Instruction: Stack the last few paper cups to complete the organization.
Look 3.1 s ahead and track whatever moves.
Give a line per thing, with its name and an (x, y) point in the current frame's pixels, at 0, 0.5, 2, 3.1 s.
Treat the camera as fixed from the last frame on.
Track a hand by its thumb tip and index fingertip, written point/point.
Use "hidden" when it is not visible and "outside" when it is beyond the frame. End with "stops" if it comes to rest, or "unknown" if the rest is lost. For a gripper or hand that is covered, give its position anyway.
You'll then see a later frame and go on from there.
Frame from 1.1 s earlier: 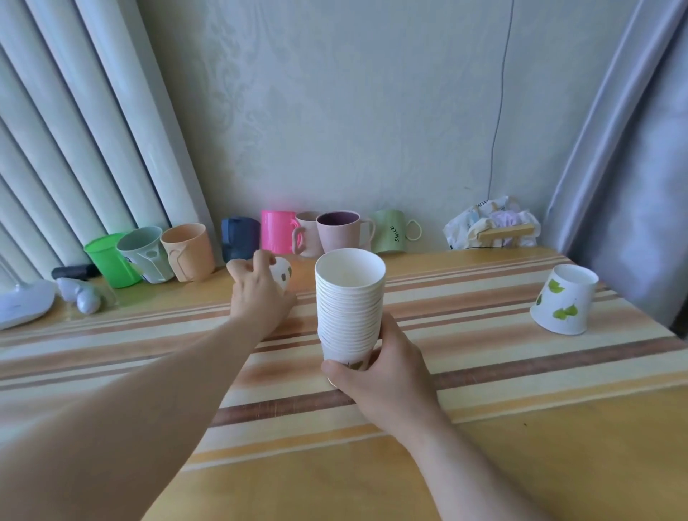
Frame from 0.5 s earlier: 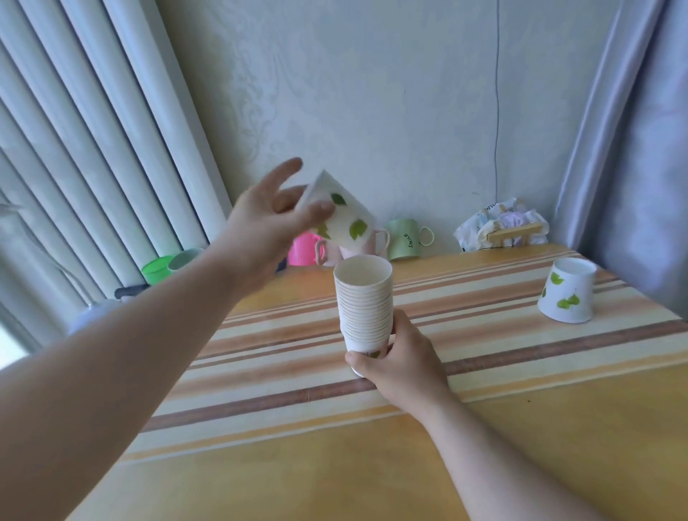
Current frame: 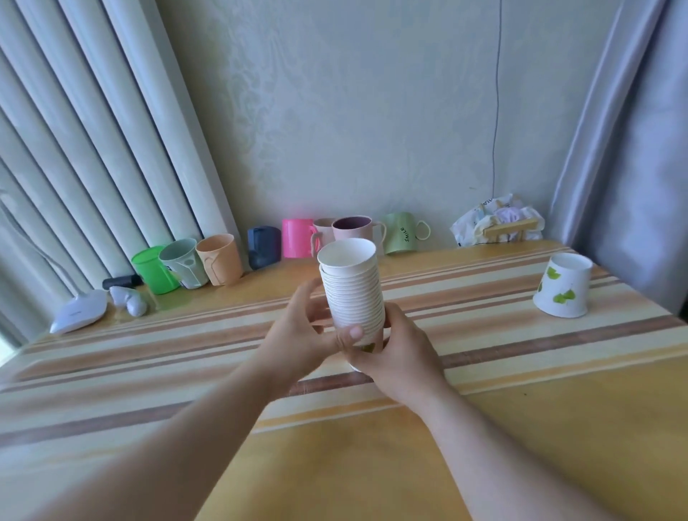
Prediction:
stack of white paper cups: (353, 298) (365, 301) (386, 317) (374, 305)
white paper cup with green leaves: (563, 286) (563, 286) (521, 294) hidden
left hand: (368, 329)/(337, 274) (377, 353)/(358, 322) (396, 374)/(379, 348) (382, 376)/(369, 350)
right hand: (342, 347)/(365, 319) (351, 369)/(362, 328) (502, 315)/(514, 277) (354, 368)/(373, 340)

